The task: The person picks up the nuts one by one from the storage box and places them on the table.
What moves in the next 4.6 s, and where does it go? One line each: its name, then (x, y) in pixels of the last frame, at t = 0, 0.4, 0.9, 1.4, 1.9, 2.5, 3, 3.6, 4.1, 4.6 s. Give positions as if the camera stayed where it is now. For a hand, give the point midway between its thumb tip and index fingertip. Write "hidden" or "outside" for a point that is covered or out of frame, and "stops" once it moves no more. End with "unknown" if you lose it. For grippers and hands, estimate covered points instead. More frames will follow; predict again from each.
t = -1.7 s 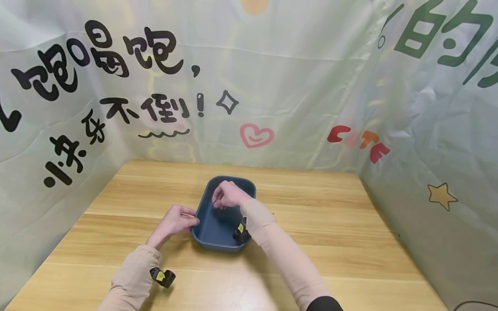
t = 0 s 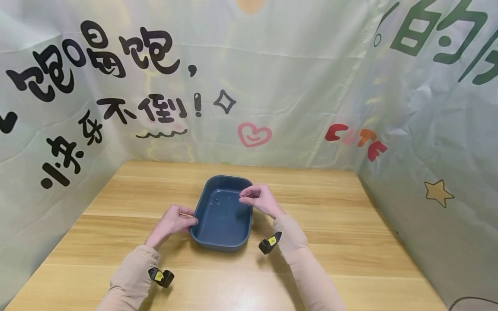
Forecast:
small metal nut: (240, 200) (249, 200) (260, 202) (265, 203) (270, 204) (273, 207) (274, 210) stops
right hand: (244, 200) (253, 199) (264, 201) (270, 204) (275, 204) (279, 208) (280, 210) (278, 212) stops

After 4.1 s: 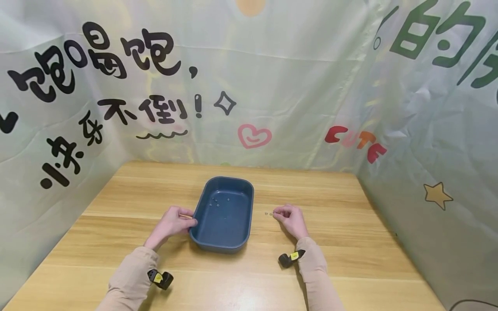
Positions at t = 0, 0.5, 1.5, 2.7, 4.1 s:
right hand: (278, 215) (278, 216) (277, 216) (263, 194) (232, 200)

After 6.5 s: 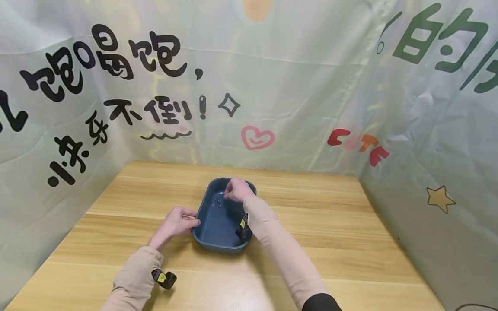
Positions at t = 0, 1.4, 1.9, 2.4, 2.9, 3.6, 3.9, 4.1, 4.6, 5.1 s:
small metal nut: (226, 198) (233, 195) (240, 195) (249, 197) (261, 202) (271, 206) (274, 208) (276, 210) (277, 212) (277, 214)
right hand: (229, 197) (237, 196) (244, 196) (253, 199) (266, 203) (275, 206) (279, 208) (281, 209) (282, 211) (282, 214)

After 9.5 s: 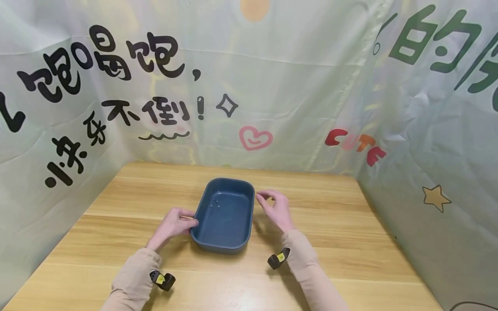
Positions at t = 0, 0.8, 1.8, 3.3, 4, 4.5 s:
right hand: (261, 196) (227, 200) (225, 208) stops

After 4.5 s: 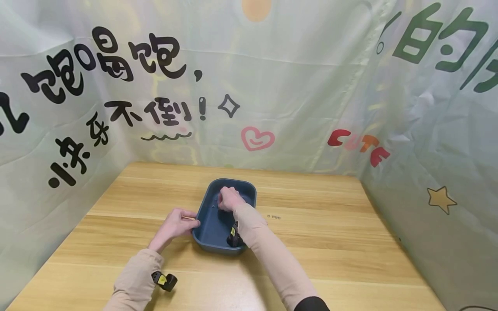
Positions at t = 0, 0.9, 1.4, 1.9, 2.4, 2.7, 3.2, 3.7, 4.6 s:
small metal nut: (219, 207) (221, 208) (226, 207) (236, 205) (253, 202) (264, 204) (279, 209) (282, 213) (281, 217)
right hand: (224, 207) (224, 209) (230, 207) (241, 206) (257, 203) (269, 205) (284, 209) (286, 214) (285, 218)

